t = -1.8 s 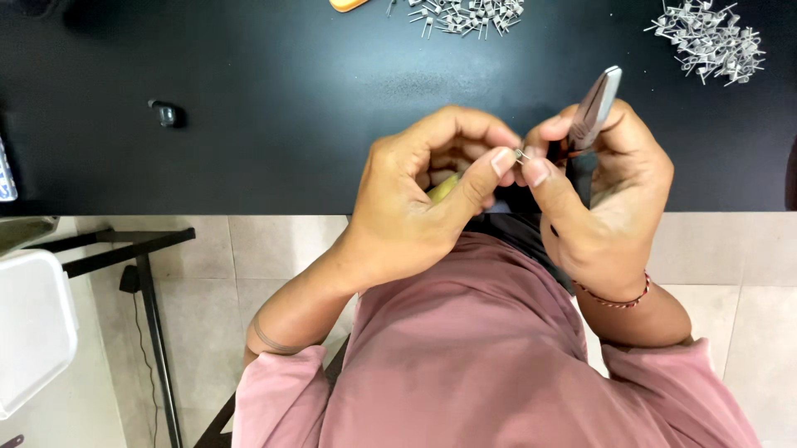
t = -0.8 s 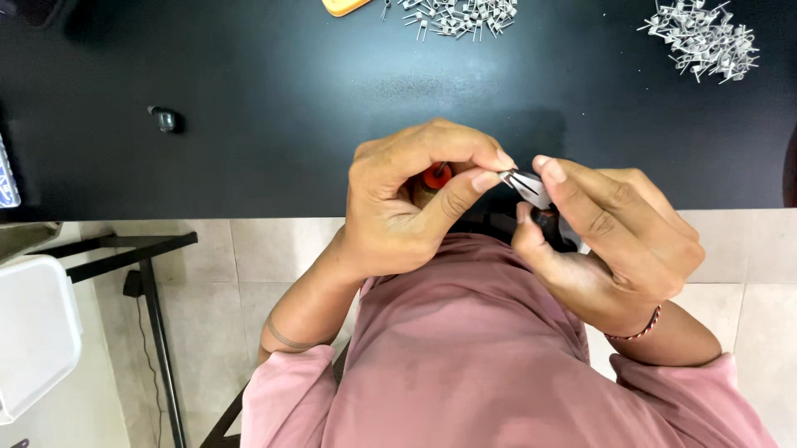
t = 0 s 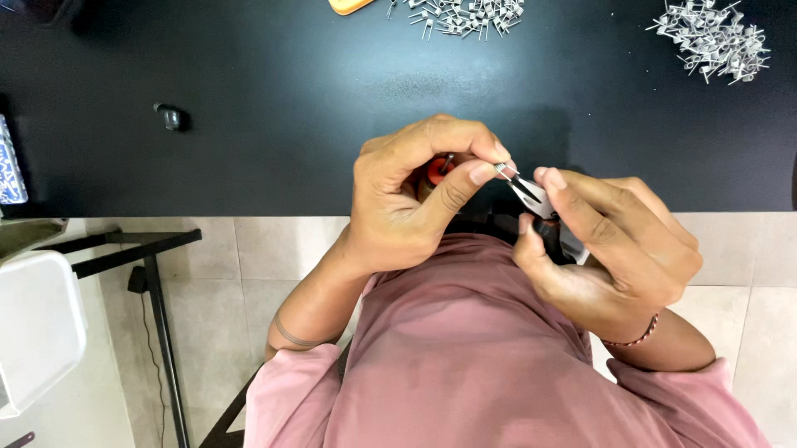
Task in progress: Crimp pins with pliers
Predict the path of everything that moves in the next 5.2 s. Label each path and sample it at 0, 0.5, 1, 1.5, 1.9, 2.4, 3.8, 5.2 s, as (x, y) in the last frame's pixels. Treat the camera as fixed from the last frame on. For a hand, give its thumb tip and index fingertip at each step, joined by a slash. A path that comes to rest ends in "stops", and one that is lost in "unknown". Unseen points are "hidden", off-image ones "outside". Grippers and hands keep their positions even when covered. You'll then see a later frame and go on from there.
black-handled needle-nose pliers: (545, 214) (544, 218) (548, 209) (609, 198) (756, 125) outside (645, 161) (578, 160)
awl with yellow handle and red collar: (438, 171) (448, 171) (455, 165) (437, 148) (425, 110) (457, 136) (511, 164) (460, 121)
small two-legged metal spring pin: (504, 169) (512, 171) (521, 170) (508, 131) hidden hidden hidden hidden
small two-legged metal spring pin: hidden hidden hidden hidden hidden hidden (570, 131) (522, 100)
left hand: (492, 164)/(498, 157) (499, 162)/(508, 160) (508, 160)/(516, 161) (496, 127)/(506, 122) (442, 101)/(448, 44) (495, 145)/(497, 97) (548, 160)/(565, 116) (496, 100)/(513, 84)
right hand: (535, 199)/(548, 183) (538, 203)/(551, 184) (540, 192)/(559, 176) (581, 190)/(632, 158) (735, 128)/(756, 95) (778, 105)/(775, 118) (574, 138)/(592, 124) (555, 159)/(560, 125)

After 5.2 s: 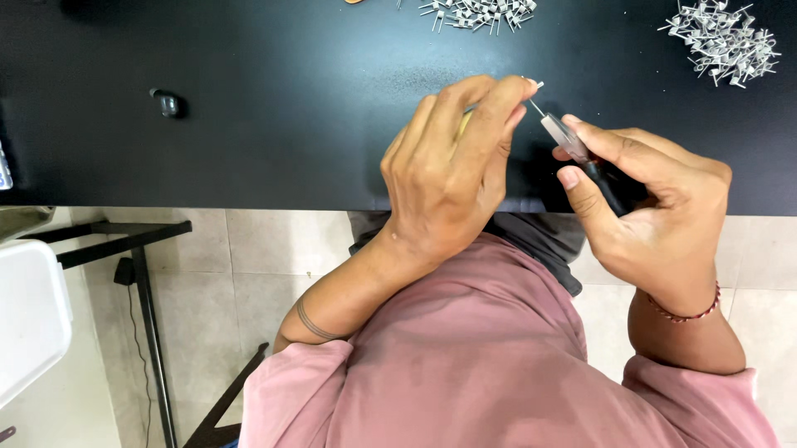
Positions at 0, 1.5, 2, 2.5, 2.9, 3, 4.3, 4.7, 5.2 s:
black-handled needle-nose pliers: (587, 162) (591, 170) (592, 172) (586, 175) (596, 195) (605, 200) (601, 193) (606, 198) (594, 197)
awl with yellow handle and red collar: (471, 119) (483, 155) (477, 166) (472, 165) (487, 183) (487, 183) (491, 190) (478, 230) (469, 173)
small two-legged metal spring pin: (533, 100) (539, 125) (540, 131) (535, 138) (536, 156) (539, 160) (533, 176) (534, 190) (529, 173)
left hand: (508, 98)/(526, 83) (515, 144)/(537, 119) (524, 140)/(559, 123) (523, 140)/(541, 132) (513, 147)/(529, 137) (513, 162)/(529, 142) (525, 181)/(519, 173) (518, 192)/(521, 184) (515, 169)/(521, 166)
right hand: (564, 161)/(570, 126) (563, 170)/(573, 140) (561, 167)/(569, 135) (555, 172)/(563, 143) (569, 191)/(582, 151) (580, 193)/(595, 156) (569, 181)/(583, 155) (568, 198)/(573, 163) (566, 186)/(577, 160)

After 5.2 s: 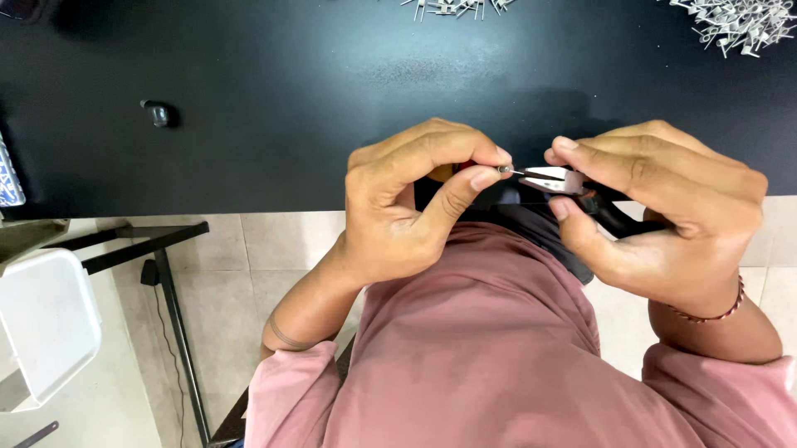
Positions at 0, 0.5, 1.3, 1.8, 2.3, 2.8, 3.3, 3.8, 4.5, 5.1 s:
black-handled needle-nose pliers: (584, 189) (570, 177) (582, 135) (561, 202) (560, 196) (549, 198) (557, 197) (597, 188) outside (789, 56)
awl with yellow handle and red collar: (446, 172) (439, 181) (431, 178) (417, 168) (429, 168) (428, 167) (433, 160) (429, 152) (421, 113) (434, 119)
small two-legged metal spring pin: (508, 169) (512, 159) (528, 161) (493, 165) (507, 162) (506, 159) (513, 155) (509, 138) hidden hidden
left hand: (492, 166)/(500, 162) (497, 162)/(506, 155) (510, 167)/(520, 152) (474, 158)/(485, 151) (490, 155)/(500, 151) (487, 155)/(498, 147) (494, 149)/(509, 142) (495, 132)/(506, 125) (458, 93)/(452, 36) (463, 119)/(468, 43)
right hand: (555, 178)/(564, 151) (540, 177)/(541, 146) (539, 167)/(558, 137) (539, 195)/(559, 159) (555, 176)/(562, 159) (544, 183)/(554, 159) (543, 180)/(567, 156) (569, 179)/(615, 136) outside/(789, 58) (749, 52)/(759, 77)

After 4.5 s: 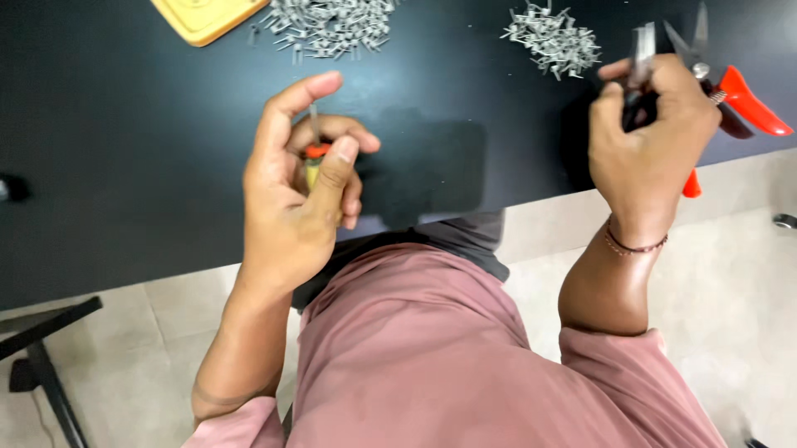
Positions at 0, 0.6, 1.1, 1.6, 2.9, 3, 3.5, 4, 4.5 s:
black-handled needle-nose pliers: (636, 87) (606, 82) (569, 162) (493, 181) (464, 169) (468, 170) (469, 171) (468, 174) (470, 182)
awl with yellow handle and red collar: (316, 159) (331, 163) (356, 176) (383, 189) (356, 160) (354, 158) (347, 165) (376, 180) (375, 222)
small two-legged metal spring pin: hidden hidden (506, 166) (426, 143) (399, 124) (401, 128) (411, 137) (415, 145) (416, 161)
left hand: (348, 137)/(334, 85) (359, 160)/(351, 90) (462, 198)/(475, 181) (414, 169)/(419, 132) (372, 135)/(380, 114) (383, 149)/(386, 119) (376, 146)/(387, 135) (399, 166)/(396, 148) (377, 184)/(411, 165)
right hand: (622, 92)/(606, 84) (579, 80)/(590, 100) (505, 168)/(517, 158) (451, 208)/(486, 150) (445, 171)/(442, 139) (447, 172)/(443, 141) (447, 176)/(443, 145) (447, 182)/(444, 149) (447, 183)/(442, 156)

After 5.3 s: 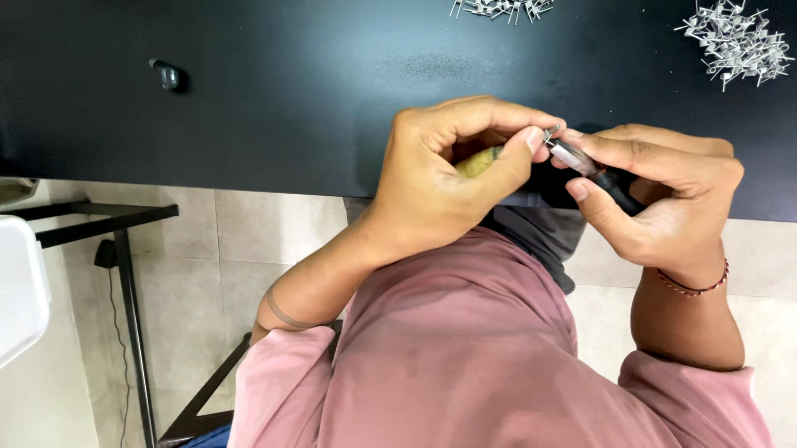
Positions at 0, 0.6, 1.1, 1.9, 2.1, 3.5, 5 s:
black-handled needle-nose pliers: (594, 173) (634, 203) (644, 200) (643, 207) (655, 197) (620, 134) (601, 200)
awl with yellow handle and red collar: (482, 161) hidden hidden (511, 238) (499, 212) (482, 168) (460, 167)
small two-legged metal spring pin: (549, 136) (564, 163) (574, 173) (569, 203) (561, 166) (557, 143) (550, 161)
left hand: (539, 137)/(557, 126) (537, 165)/(556, 141) (557, 176)/(562, 159) (554, 200)/(553, 197) (541, 174)/(545, 150) (547, 144)/(553, 138) (536, 153)/(541, 152)
right hand: (566, 172)/(572, 140) (600, 200)/(628, 161) (598, 186)/(623, 163) (590, 208)/(599, 177) (595, 205)/(607, 163) (560, 149)/(584, 126) (577, 180)/(585, 164)

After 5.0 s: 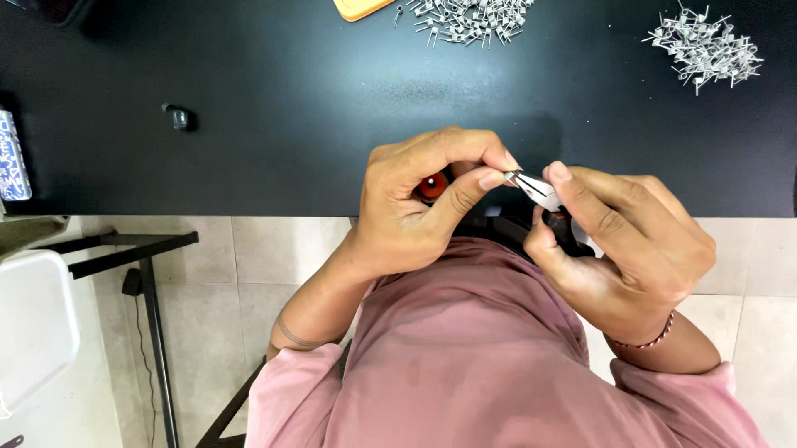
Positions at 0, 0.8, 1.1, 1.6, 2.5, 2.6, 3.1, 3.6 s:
black-handled needle-nose pliers: (557, 209) (546, 212) (550, 208) (576, 211) (539, 222) (536, 219) (575, 209) (609, 126)
small two-legged metal spring pin: (513, 175) (509, 171) (515, 174) (518, 168) (508, 176) (513, 177) (518, 166) (504, 155)
left hand: (498, 169)/(506, 167) (496, 165)/(502, 159) (501, 166)/(512, 164) (504, 158)/(515, 160) (496, 171)/(506, 166) (497, 171)/(509, 166) (505, 161)/(510, 159) (490, 156)/(491, 156)
right hand: (553, 190)/(553, 175) (544, 197)/(549, 178) (546, 195)/(560, 177) (566, 199)/(604, 171) (535, 212)/(561, 182) (531, 205)/(552, 181) (558, 204)/(595, 168) (705, 122)/(772, 75)

